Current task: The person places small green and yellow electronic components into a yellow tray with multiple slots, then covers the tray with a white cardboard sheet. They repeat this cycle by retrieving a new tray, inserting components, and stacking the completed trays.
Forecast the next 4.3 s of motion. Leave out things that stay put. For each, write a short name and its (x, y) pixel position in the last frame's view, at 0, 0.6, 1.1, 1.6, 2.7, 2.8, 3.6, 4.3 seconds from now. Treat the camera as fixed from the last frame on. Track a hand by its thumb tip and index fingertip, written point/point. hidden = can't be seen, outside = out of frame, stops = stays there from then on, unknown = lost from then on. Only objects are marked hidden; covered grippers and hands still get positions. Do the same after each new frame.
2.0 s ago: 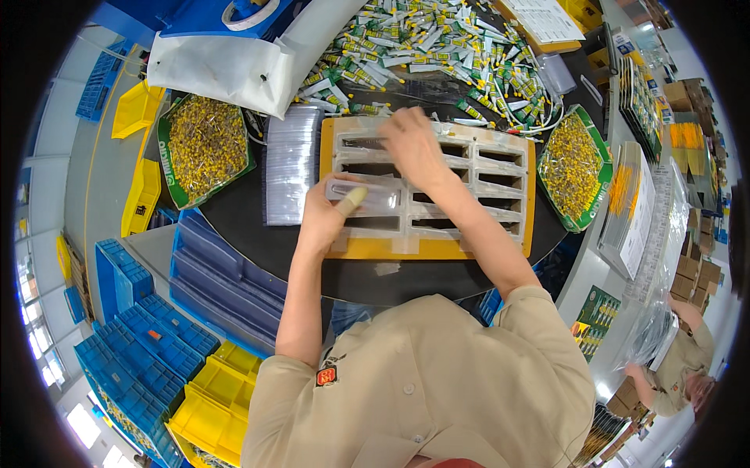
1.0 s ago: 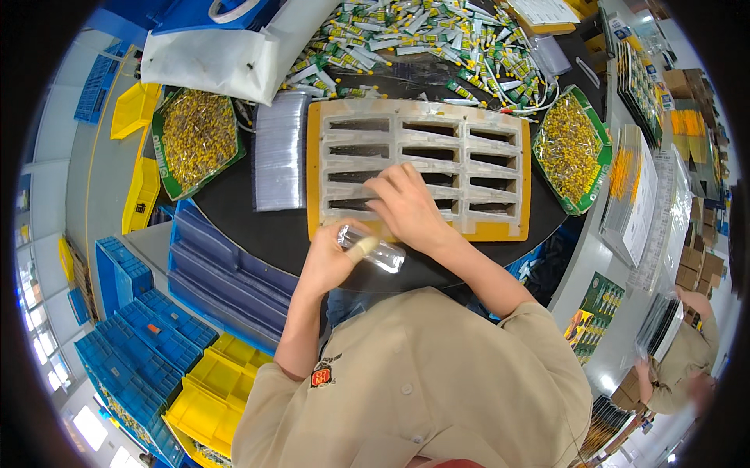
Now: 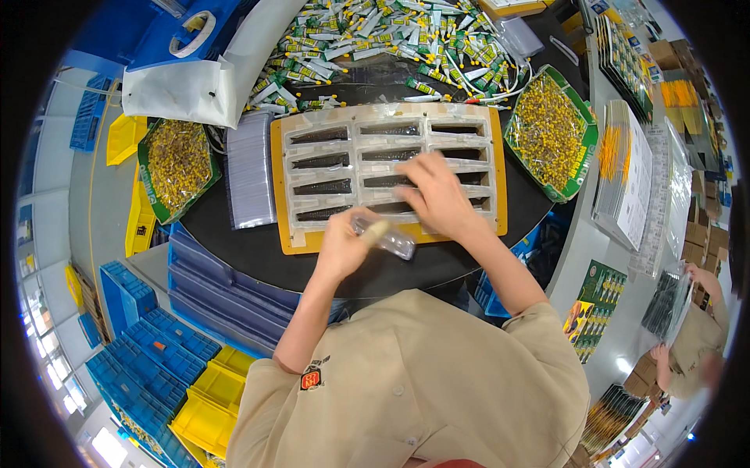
small stack of clear plastic blisters: (384, 236) (419, 191) (432, 210) hidden (215, 219) stops
left hand: (385, 217)/(383, 224) (430, 175)/(421, 183) (441, 191)/(434, 201) (207, 204)/(205, 197) (383, 207)/(383, 190) (381, 206)/(382, 187) (372, 79)/(374, 73) (295, 135)/(296, 126)
right hand: (400, 192)/(398, 176) (445, 152)/(441, 138) (462, 171)/(464, 161) (400, 203)/(402, 193) (447, 215)/(446, 174) (445, 217)/(443, 172) (472, 140)/(472, 133) (408, 133)/(396, 126)

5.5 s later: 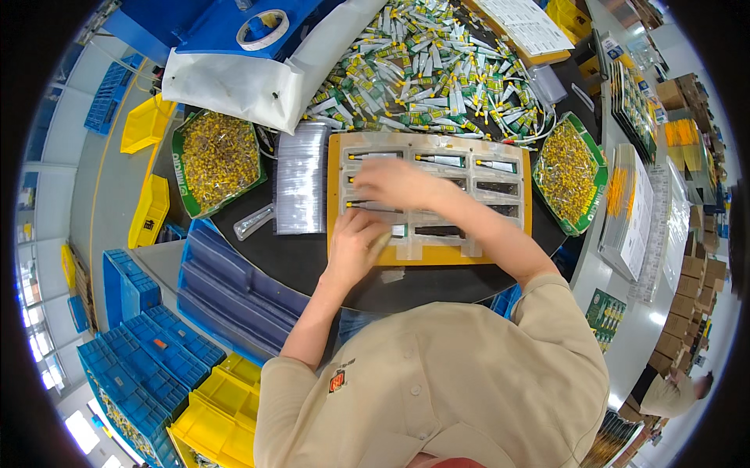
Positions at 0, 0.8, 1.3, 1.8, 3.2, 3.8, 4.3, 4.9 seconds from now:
green and yellow tube: hidden hidden hidden hidden hidden (492, 172) (491, 207) (494, 211)
left hand: (383, 234)/(387, 227) (341, 101)/(348, 87) (442, 247)/(459, 237) (401, 96)/(402, 86) (410, 111)/(417, 102) (490, 180)/(496, 165) (478, 207)/(484, 203) (497, 200)/(506, 187)
right hand: (367, 188)/(362, 182) (456, 183)/(450, 177) (458, 173)/(454, 166) (437, 121)/(434, 114) (513, 201)/(507, 194) (551, 186)/(555, 170) (549, 187)/(553, 177) (575, 190)/(576, 179)

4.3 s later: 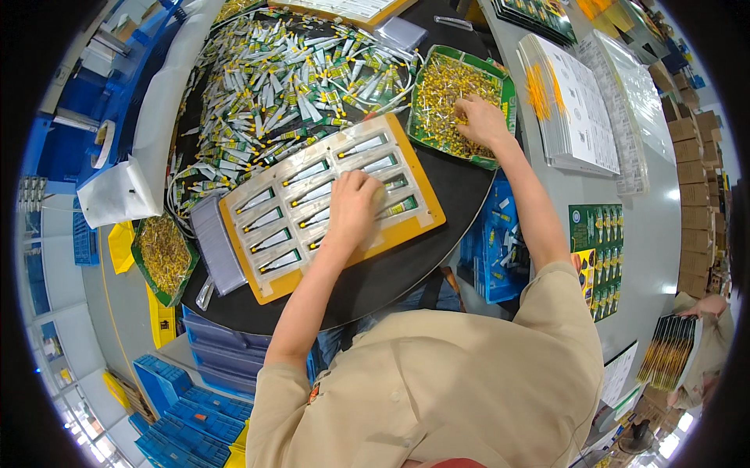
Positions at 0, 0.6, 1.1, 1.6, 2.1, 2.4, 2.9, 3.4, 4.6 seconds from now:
bunch of yellow-headed pins: hidden hidden (447, 101) (398, 137) (259, 212) (272, 214) (292, 244) (275, 255) (293, 262)
left hand: (376, 192)/(379, 185) (386, 177)/(387, 159) (455, 121)/(461, 87) (396, 145)/(399, 151) (256, 223)/(255, 216) (267, 227)/(264, 218) (279, 252)/(279, 248) (275, 267)/(273, 260) (290, 271)/(288, 258)
right hand: (458, 128)/(457, 116) (480, 116)/(475, 104) (493, 100)/(488, 92) (406, 139)/(394, 131) (324, 168)/(322, 163) (339, 187)/(331, 180) (388, 150)/(382, 141) (314, 238)/(311, 233) (272, 188)/(271, 181)

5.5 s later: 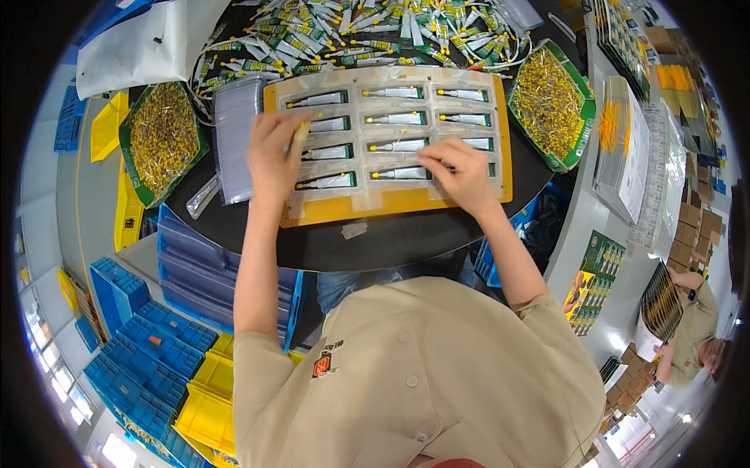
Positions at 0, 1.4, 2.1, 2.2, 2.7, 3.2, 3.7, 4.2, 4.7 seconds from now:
white printed cardboard sheet: (633, 161) (633, 161) (625, 135) (623, 135) (645, 149) (420, 216) (399, 165) (631, 104) (386, 182)
left hand: (304, 128)/(307, 115) (321, 202)/(323, 192) (309, 129)/(322, 118) (276, 128)/(284, 116) (146, 128)/(126, 126) (298, 103)/(288, 72) (368, 138)/(363, 98) (201, 157)/(191, 136) (371, 137)/(367, 95)
right hand: (423, 162)/(423, 154) (406, 147)/(404, 141) (613, 129)/(624, 129) (615, 155)/(626, 164) (659, 179)/(659, 161) (439, 251)/(420, 243) (458, 246)/(432, 225) (642, 199)/(662, 181) (446, 251)/(429, 243)

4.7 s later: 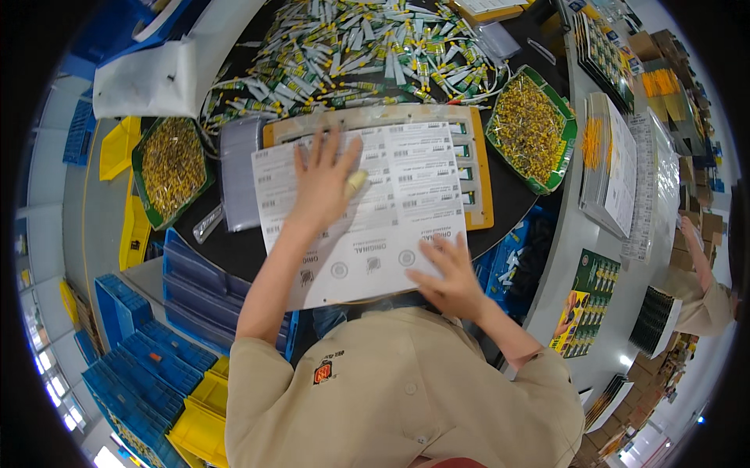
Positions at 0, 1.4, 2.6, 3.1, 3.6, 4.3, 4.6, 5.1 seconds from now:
yellow slotted tray: (381, 172) (226, 170) hidden hidden hidden hidden hidden hidden
white printed cardboard sheet: (361, 211) (195, 209) hidden hidden hidden hidden hidden hidden
white printed cardboard sheet: (492, 5) (492, 5) (379, 207) (626, 268) (584, 306) (591, 308) (597, 292) (597, 292)
small stack of clear plastic blisters: hidden hidden hidden (226, 159) (249, 192) (370, 254) (391, 242) (311, 206)
green box of yellow pins: (531, 128) (365, 246) (167, 163) stops
left hand: (359, 172)/(355, 134) (255, 130)/(255, 99) (326, 297)/(326, 291) (227, 167)/(220, 160) (243, 200)/(238, 189) (357, 262)/(363, 246) (384, 246)/(389, 232) (311, 186)/(308, 190)
right hand: (433, 277)/(415, 270) (469, 269)/(461, 271) (314, 233)/(295, 237) (623, 345)/(621, 339) (579, 344)/(583, 355) (560, 319)/(574, 307) (532, 260)/(542, 244) (318, 159)/(318, 151)

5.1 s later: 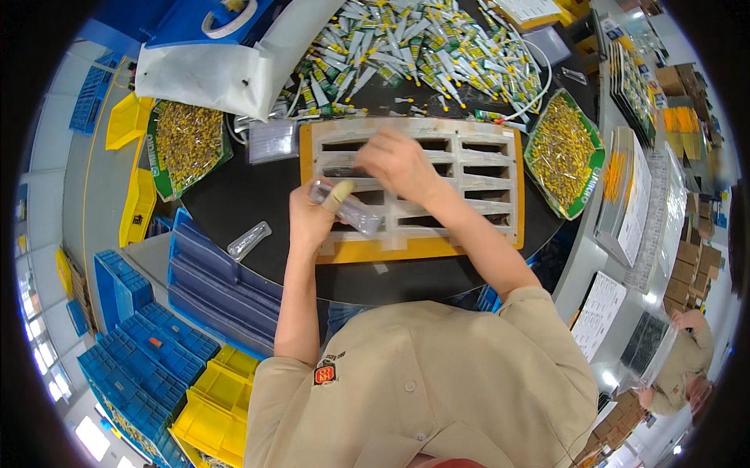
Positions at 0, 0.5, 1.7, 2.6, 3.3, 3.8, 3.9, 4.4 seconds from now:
small stack of clear plastic blisters: (348, 208) (339, 235) (396, 215) (437, 216) (457, 247) (384, 225) (359, 227) (250, 238)
left hand: (351, 188)/(345, 191) (340, 214)/(337, 221) (401, 201)/(393, 209) (440, 197)/(428, 206) (466, 224)/(457, 233) (368, 209)/(379, 202) (280, 183)/(278, 175) (298, 122)/(285, 115)
right hand: (362, 162)/(363, 154) (355, 204)/(348, 191) (415, 205)/(406, 192) (456, 204)/(457, 196) (476, 212)/(473, 196) (486, 211)/(485, 202) (490, 170)/(489, 161) (499, 128)/(497, 118)

